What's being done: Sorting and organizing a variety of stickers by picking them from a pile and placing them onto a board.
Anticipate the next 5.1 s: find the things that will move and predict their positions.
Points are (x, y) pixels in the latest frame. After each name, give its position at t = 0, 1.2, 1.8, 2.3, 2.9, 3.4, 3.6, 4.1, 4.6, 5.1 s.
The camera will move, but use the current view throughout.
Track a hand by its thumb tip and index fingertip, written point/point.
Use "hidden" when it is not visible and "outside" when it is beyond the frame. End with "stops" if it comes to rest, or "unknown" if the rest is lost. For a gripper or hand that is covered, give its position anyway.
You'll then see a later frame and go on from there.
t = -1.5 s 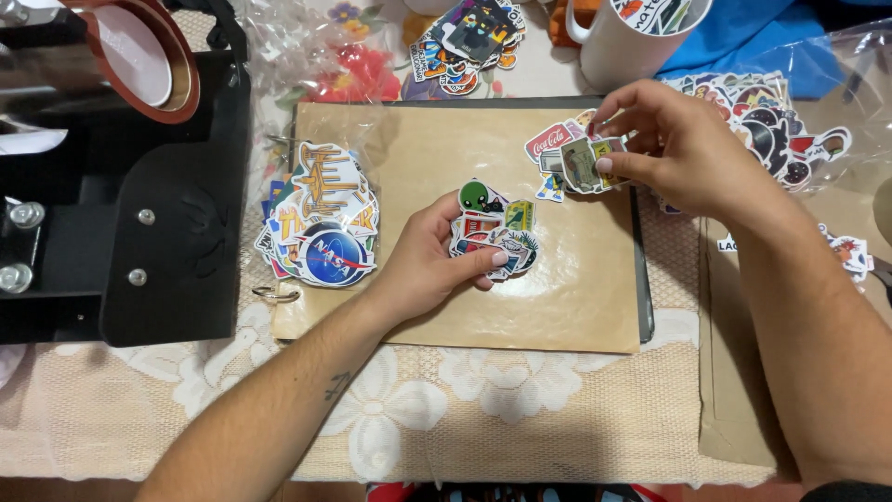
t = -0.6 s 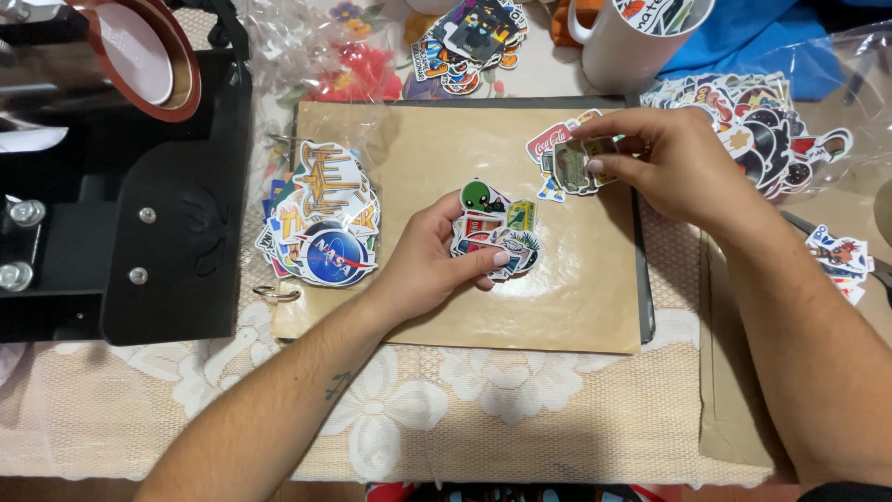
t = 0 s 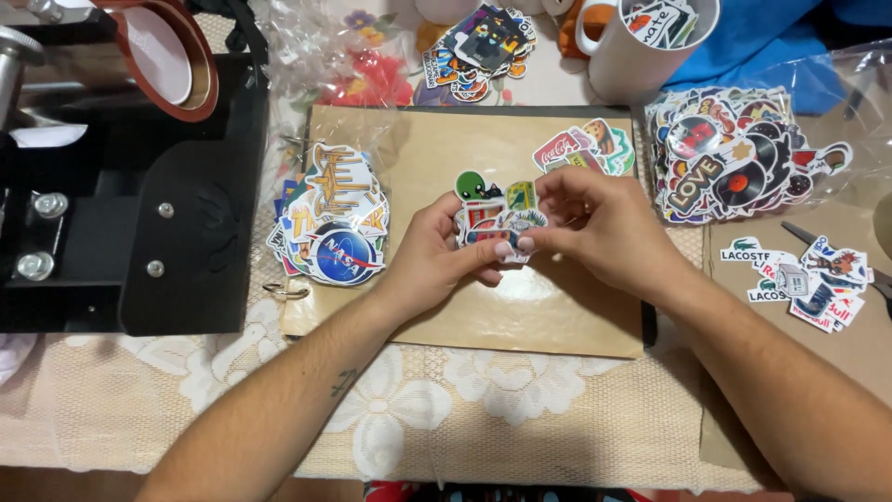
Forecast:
sticker stack with green alien: (495, 220) (481, 215) (477, 213) (478, 210) (475, 206) (481, 210) (476, 211) stops
round blue and red sticker: (523, 230) (542, 166) (565, 164) (583, 164) (583, 164) (583, 164) (583, 164) hidden hidden hidden
grey and white crest sticker: hidden (507, 222) (509, 217) (523, 227) (748, 244) (800, 270) stops
round black speckled sticker: hidden hidden hidden (508, 214) (513, 220) (518, 229) (516, 228) (550, 199) hidden hidden
pale cartoon character sticker: hidden hidden hidden hidden hidden hidden hidden (513, 222) (515, 217) (562, 177)
yellow-green can sticker: (521, 197) (494, 187) (494, 188) (495, 183) stops
left hand: (509, 244)/(501, 212) (500, 236)/(487, 207) (502, 233)/(488, 207) (504, 237)/(490, 208) (498, 234)/(490, 206) (501, 240)/(491, 208) (503, 239)/(491, 213) (503, 236)/(490, 213) (502, 236)/(490, 210) (498, 228)/(490, 208)
right hand: (529, 239)/(532, 193) (554, 170)/(554, 159) (521, 222)/(523, 190) (520, 239)/(524, 227) (763, 246)/(773, 234) (609, 263)/(620, 237) (527, 235)/(537, 210) (557, 197)/(558, 172) (523, 217)/(530, 197) (567, 174)/(577, 147)

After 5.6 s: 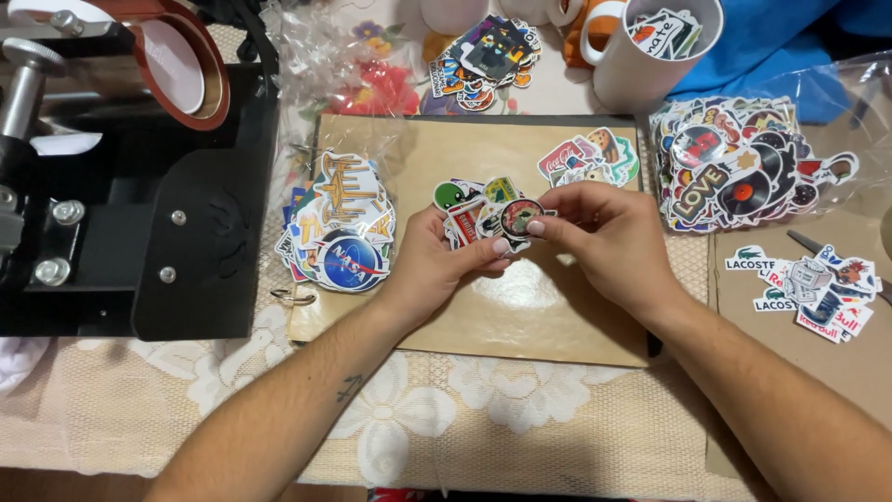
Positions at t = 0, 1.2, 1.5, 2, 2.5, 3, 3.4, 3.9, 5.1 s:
sticker stack with green alien: (481, 216) (479, 216) (479, 216) (480, 218) (480, 219) (481, 218) (481, 223) (480, 219) (503, 252)
pale cartoon character sticker: hidden (599, 185) (603, 165) hidden hidden hidden hidden hidden hidden
round red and green sticker: (523, 219) (565, 188) (565, 188) (559, 193) (558, 200) (576, 180) hidden hidden (570, 191)
black and white figures sticker: hidden (500, 226) (500, 226) (500, 228) (500, 230) (501, 229) (504, 231) (538, 211) (549, 222)
left hand: (512, 243)/(501, 220) (507, 245)/(496, 220) (507, 245)/(497, 221) (508, 246)/(498, 221) (509, 248)/(499, 222) (508, 248)/(499, 224) (514, 252)/(501, 224) (506, 238)/(498, 219) (520, 264)/(533, 234)
right hand: (531, 227)/(537, 205) (617, 154)/(595, 147) (618, 155)/(608, 126) (551, 212)/(569, 204) (556, 212)/(563, 174) (593, 172)/(589, 155) (519, 235)/(531, 214) (551, 207)/(546, 186) (576, 229)/(568, 240)

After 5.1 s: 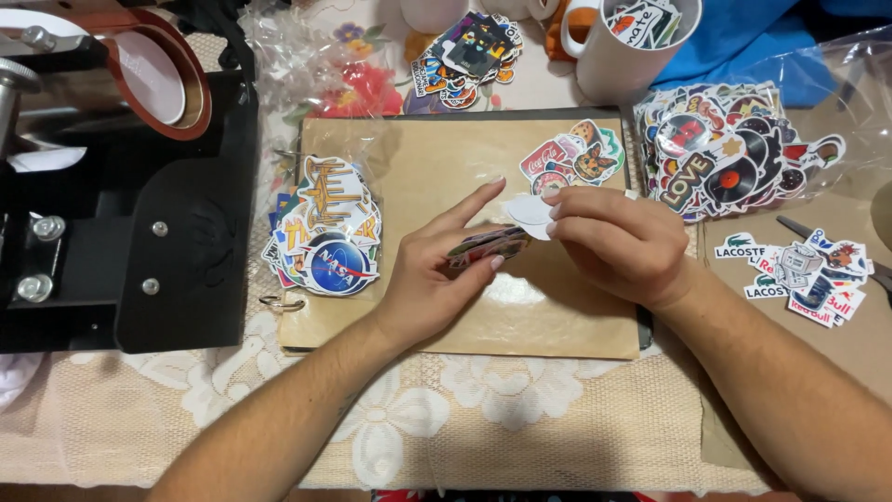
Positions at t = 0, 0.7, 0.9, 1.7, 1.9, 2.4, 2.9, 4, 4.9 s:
sticker stack with green alien: (486, 247) (494, 246) (480, 230) (468, 218) stops
black and white figures sticker: (531, 215) (532, 205) (564, 178) (555, 186) (556, 192) (565, 187) (573, 208) (574, 199) (650, 101)
left hand: (505, 258)/(515, 227) (502, 256)/(513, 232) (491, 247)/(494, 219) (484, 238)/(479, 219) stops
right hand: (558, 220)/(550, 232) (551, 200)/(547, 188) (577, 183)/(572, 167) (579, 175)/(565, 163) (574, 188)/(561, 165) (587, 172)/(576, 168) (580, 187)/(559, 182) (578, 196)/(588, 190) (663, 94)/(669, 95)

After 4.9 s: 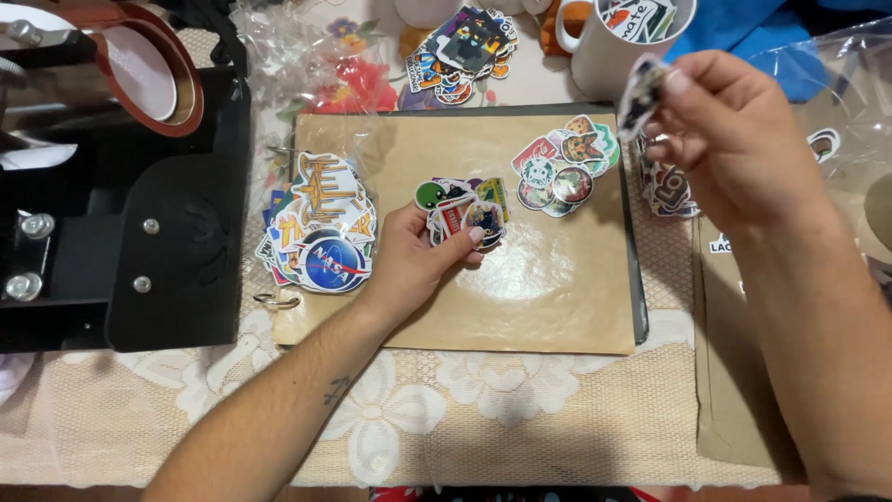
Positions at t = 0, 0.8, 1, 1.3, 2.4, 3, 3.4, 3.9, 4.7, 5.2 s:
round portrait sticker: (482, 219) (491, 221) (496, 228) (502, 226) hidden hidden hidden hidden hidden hidden
round dark blue sticker: hidden hidden hidden hidden (515, 211) (533, 193) (545, 179) (562, 162) stops
yellow-green can sticker: (491, 192) (490, 191) (492, 195) (485, 197) (486, 200) (502, 210) (552, 173) hidden hidden hidden
red and orange rectangular sticker: (454, 218) (461, 222) (469, 220) (468, 220) (470, 222) (470, 223) (470, 224) (489, 224) (556, 158) (571, 150)
left hand: (480, 234)/(475, 216) (494, 246)/(481, 225) (493, 246)/(479, 226) (492, 244)/(480, 224) (494, 242)/(483, 222) (492, 243)/(481, 222) (492, 246)/(482, 223) (498, 256)/(487, 220) (482, 228)/(479, 217) (481, 229)/(480, 216)
right hand: (655, 89)/(661, 90) (502, 233)/(503, 200) (503, 236)/(511, 214) (508, 235)/(515, 224) (521, 217)/(518, 204) (526, 206)/(530, 173) (570, 164)/(559, 150) (500, 229)/(511, 202) (565, 159)/(565, 135) (586, 159)/(575, 138)

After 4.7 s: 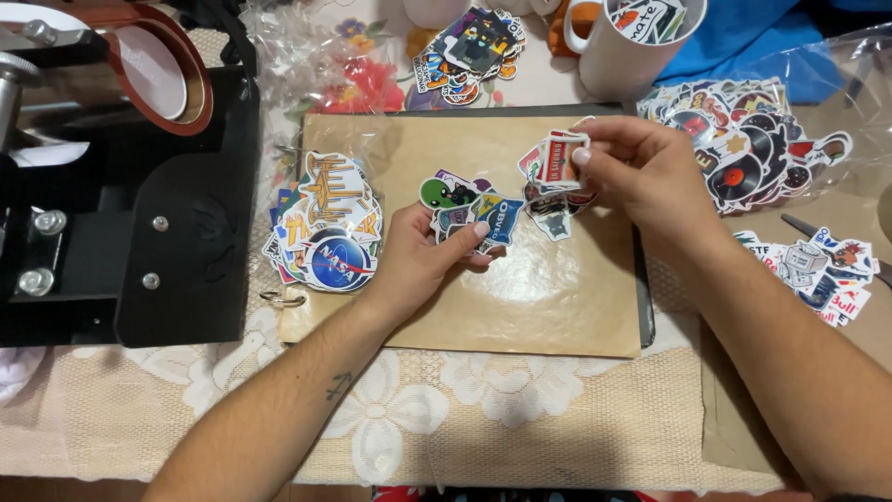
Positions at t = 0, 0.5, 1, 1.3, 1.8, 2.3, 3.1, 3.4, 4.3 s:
red and orange rectangular sticker: (563, 159) (578, 151) (523, 202) (515, 215) (508, 221) (530, 202) (565, 170) (565, 170) hidden
orange Putter sticker: hidden hidden hidden hidden hidden (504, 216) (499, 218) (513, 201) (559, 146)
blue Bimbo sticker: (499, 219) (498, 219) hidden hidden hidden hidden hidden (499, 214) (549, 174)
left hand: (488, 229)/(485, 218) (487, 229)/(486, 216) (495, 226)/(489, 216) (493, 235)/(487, 220) (494, 242)/(488, 218) stops
right hand: (572, 161)/(573, 136) (593, 161)/(583, 139) (517, 214)/(530, 170) (520, 196)/(512, 178) (516, 208)/(514, 190) (555, 178)/(545, 170) (507, 239)/(503, 216) (571, 171)/(566, 166) (546, 198)/(545, 188)

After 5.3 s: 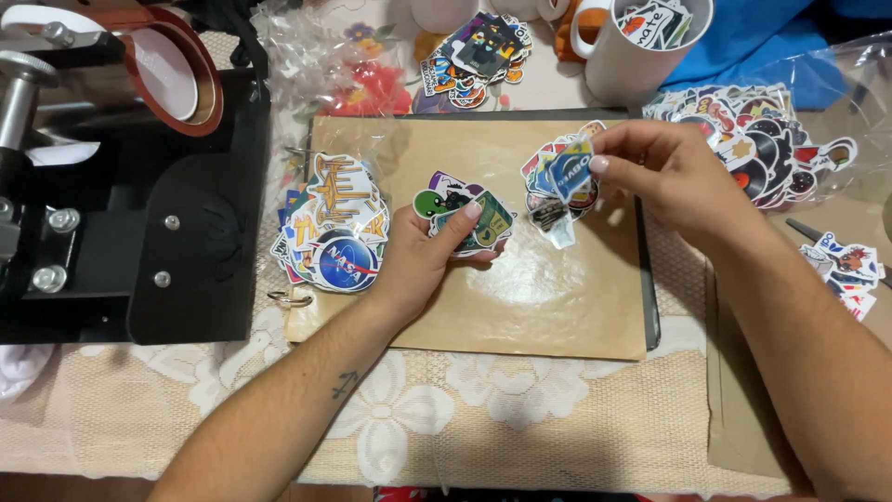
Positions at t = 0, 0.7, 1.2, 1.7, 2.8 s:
sticker stack with green alien: (464, 215) (494, 245) (496, 254) (492, 244) (479, 233)
sticker pile with Coca-Cola logo: (563, 181) (553, 204) (534, 212) (541, 228) (653, 15)
left hand: (479, 207)/(489, 216) (510, 251)/(512, 255) (511, 259)/(511, 267) (504, 249)/(506, 252) (496, 237)/(500, 241)
right hand: (587, 167)/(580, 157) (547, 240)/(567, 146) (543, 244)/(547, 171) (533, 232)/(526, 197) unknown

